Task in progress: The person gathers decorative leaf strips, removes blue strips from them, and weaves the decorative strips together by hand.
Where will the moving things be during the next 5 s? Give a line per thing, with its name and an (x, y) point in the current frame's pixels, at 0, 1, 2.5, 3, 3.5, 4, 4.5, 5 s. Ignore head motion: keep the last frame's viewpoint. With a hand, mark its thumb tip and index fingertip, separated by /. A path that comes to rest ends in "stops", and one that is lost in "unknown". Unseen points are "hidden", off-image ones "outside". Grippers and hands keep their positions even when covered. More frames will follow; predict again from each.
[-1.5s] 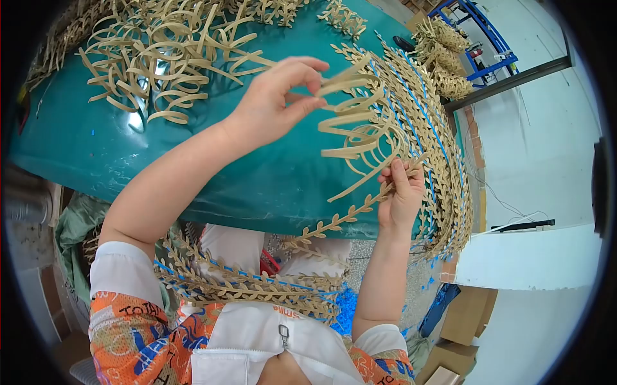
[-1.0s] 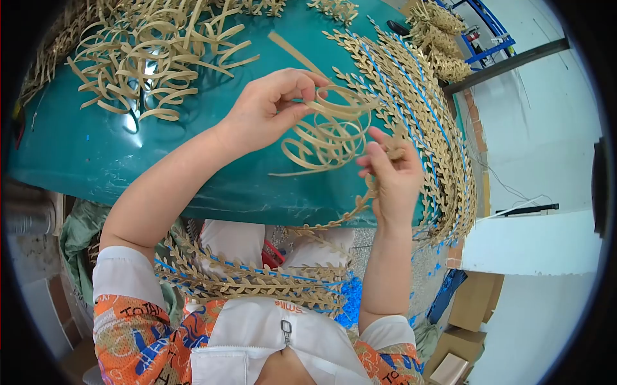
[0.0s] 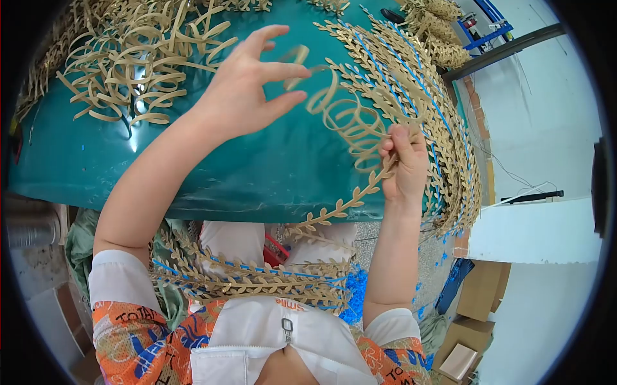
gold leaf strip with curled tail: (371, 185) (377, 182) (383, 182) (381, 182) (387, 194) (403, 212) (389, 259) (394, 290)
curled tan strip: (342, 114) (337, 110) (280, 89) (296, 81) stops
curled tan strip: (364, 137) (359, 108) (360, 122) (364, 112) (366, 155) (344, 112) (327, 110) (327, 110)
left hand: (295, 90)/(302, 66) (334, 60)/(331, 63) (272, 70)/(279, 70) (374, 158)/(384, 142) (338, 169)/(331, 164) (379, 101)/(389, 94) (296, 247)/(298, 239) (307, 227)/(307, 224)
right hand: (401, 127)/(402, 130) (385, 128)/(396, 132) (422, 140)/(427, 140) (429, 144)/(431, 141) (429, 153)/(433, 157) (450, 183)/(458, 189) (459, 249)/(462, 254) (460, 315)/(460, 316)

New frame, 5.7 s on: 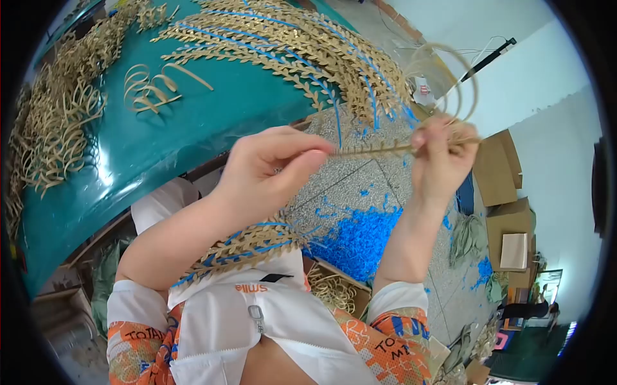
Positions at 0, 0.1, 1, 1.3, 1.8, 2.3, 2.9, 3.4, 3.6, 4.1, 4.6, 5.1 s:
gold leaf strip with curled tail: (386, 149) (389, 160) (382, 171) (391, 168) (398, 155) (384, 140) (380, 150) (368, 165) (369, 164) (368, 164) (365, 164) (374, 144)
left hand: (316, 158)/(324, 151) (357, 155)/(363, 148) (356, 118)/(359, 109) (380, 138)/(382, 132) (399, 165)/(404, 145) (379, 148)/(383, 125) (354, 135)/(367, 127) (358, 150)/(372, 143) (358, 150)/(372, 143) (357, 150)/(370, 147) (351, 147)/(368, 151) (358, 105)/(377, 104)
right hand: (436, 128)/(447, 135) (422, 146)/(435, 151) (427, 149)/(408, 136) (431, 161)/(405, 116) (402, 151)/(392, 110) (377, 157)/(386, 149) (378, 171)/(385, 167) (357, 184)/(376, 175) (360, 183)/(378, 175) (356, 184)/(375, 176) (355, 185)/(374, 175) (375, 188)/(396, 158)

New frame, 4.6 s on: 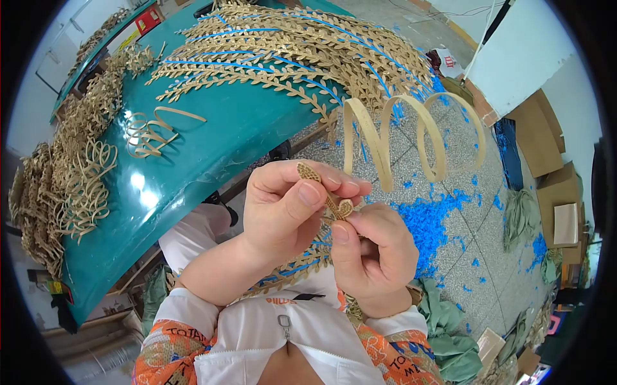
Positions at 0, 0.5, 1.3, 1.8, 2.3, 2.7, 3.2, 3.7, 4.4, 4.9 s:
gold leaf strip with curled tail: (333, 202) (346, 168) (343, 160) (341, 172) (343, 191) (367, 161) (389, 144) (358, 139) (302, 105) (274, 129)
left hand: (297, 189)/(330, 186) (285, 130)/(321, 116) (282, 95)/(323, 85) (276, 106)/(318, 101) (299, 119)/(340, 127) (266, 81)/(357, 96) (384, 178)/(383, 127) (371, 167)/(381, 158) (189, 48)/(248, 29) (139, 75)/(214, 38)
right hand: (332, 225)/(351, 213) (369, 220)/(399, 170) (358, 216)/(377, 189) (369, 206)/(391, 174) (381, 196)/(393, 165) (379, 188)/(385, 175) (402, 161)/(401, 144) (369, 166)/(375, 151) (377, 201)/(390, 163) (384, 205)/(411, 163)

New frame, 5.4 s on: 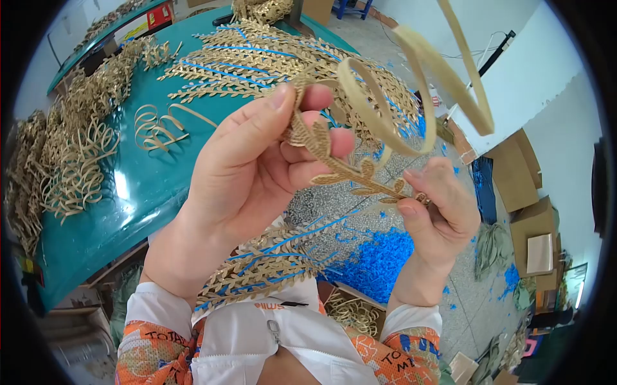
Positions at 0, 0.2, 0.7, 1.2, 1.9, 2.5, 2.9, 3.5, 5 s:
gold leaf strip with curled tail: (342, 168) (344, 185) (357, 188) (352, 210) (357, 158) (335, 150) (329, 170) (341, 184) (334, 162)
left hand: (262, 89)/(315, 91) (267, 95)/(323, 100) (287, 100)/(338, 111) (299, 117)/(344, 132) (368, 175)/(381, 159) (266, 91)/(319, 98) (245, 99)/(304, 103) (255, 108)/(305, 121) (343, 170)/(354, 161)
right hand: (391, 205)/(410, 173) (393, 204)/(411, 173) (408, 218)/(427, 193) (400, 202)/(412, 180) (375, 189)/(378, 171) (378, 216)/(389, 187) (390, 220)/(407, 186) (397, 235)/(417, 215) (352, 190)/(353, 169)

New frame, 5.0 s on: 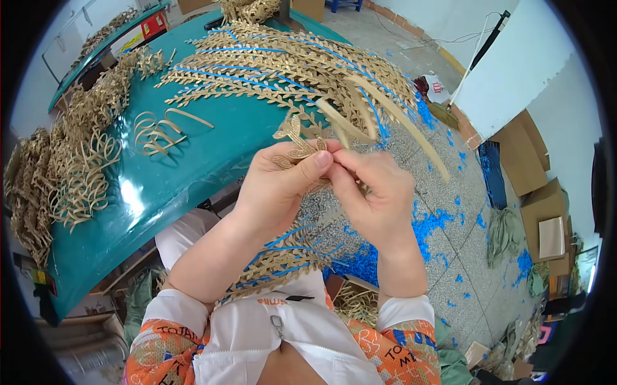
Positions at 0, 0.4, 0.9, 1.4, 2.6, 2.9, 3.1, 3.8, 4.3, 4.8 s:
gold leaf strip with curled tail: (313, 147) (289, 144) (269, 147) (281, 180) (282, 199) (289, 220) (294, 229) (319, 165) (314, 184) (325, 209)
left hand: (321, 153)/(334, 144) (235, 123)/(262, 105) (200, 119)/(233, 102) (197, 132)/(220, 123) (203, 147)/(222, 146) (210, 158)/(228, 167) (221, 161)/(238, 173) (243, 124)/(299, 151) (314, 191)/(321, 168) (301, 214)/(311, 201)
right hand: (336, 175)/(334, 153) (345, 201)/(350, 153) (371, 205)/(382, 169) (377, 187)/(382, 151) (367, 204)/(371, 173) (360, 203)/(360, 175) (356, 202)/(353, 177) (362, 181)/(366, 166) (337, 191)/(338, 178) (358, 216)/(345, 186)

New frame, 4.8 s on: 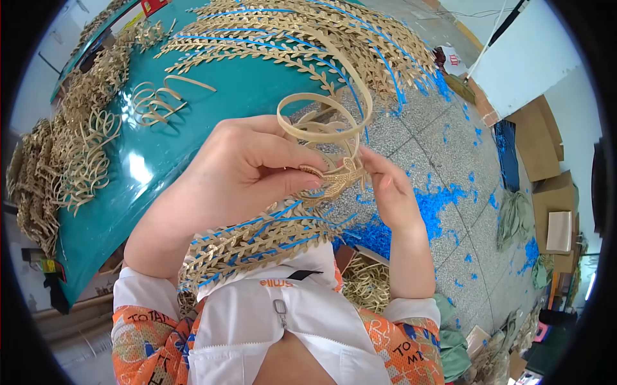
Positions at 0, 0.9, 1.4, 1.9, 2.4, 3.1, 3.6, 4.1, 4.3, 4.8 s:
gold leaf strip with curled tail: (337, 176) (310, 217) (311, 229) (298, 138) (305, 141) (266, 171) (249, 183) (223, 167) (234, 174) (242, 178)
left hand: (308, 182)/(320, 166) (249, 229)/(265, 203) (231, 232)/(256, 216) (247, 134)/(269, 111) (279, 164)/(285, 141) (225, 182)/(221, 159) (201, 206)/(202, 171) (183, 158)/(191, 137) (177, 180)/(181, 157) (199, 197)/(204, 171)
right hand: (376, 186)/(361, 151) (384, 210)/(384, 171) (359, 200)/(348, 163) (342, 145)/(349, 134) (331, 186)/(326, 139) (365, 222)/(388, 181) (385, 222)/(408, 202) (358, 271)/(376, 272) (392, 221)/(426, 197) (380, 169)/(398, 119)

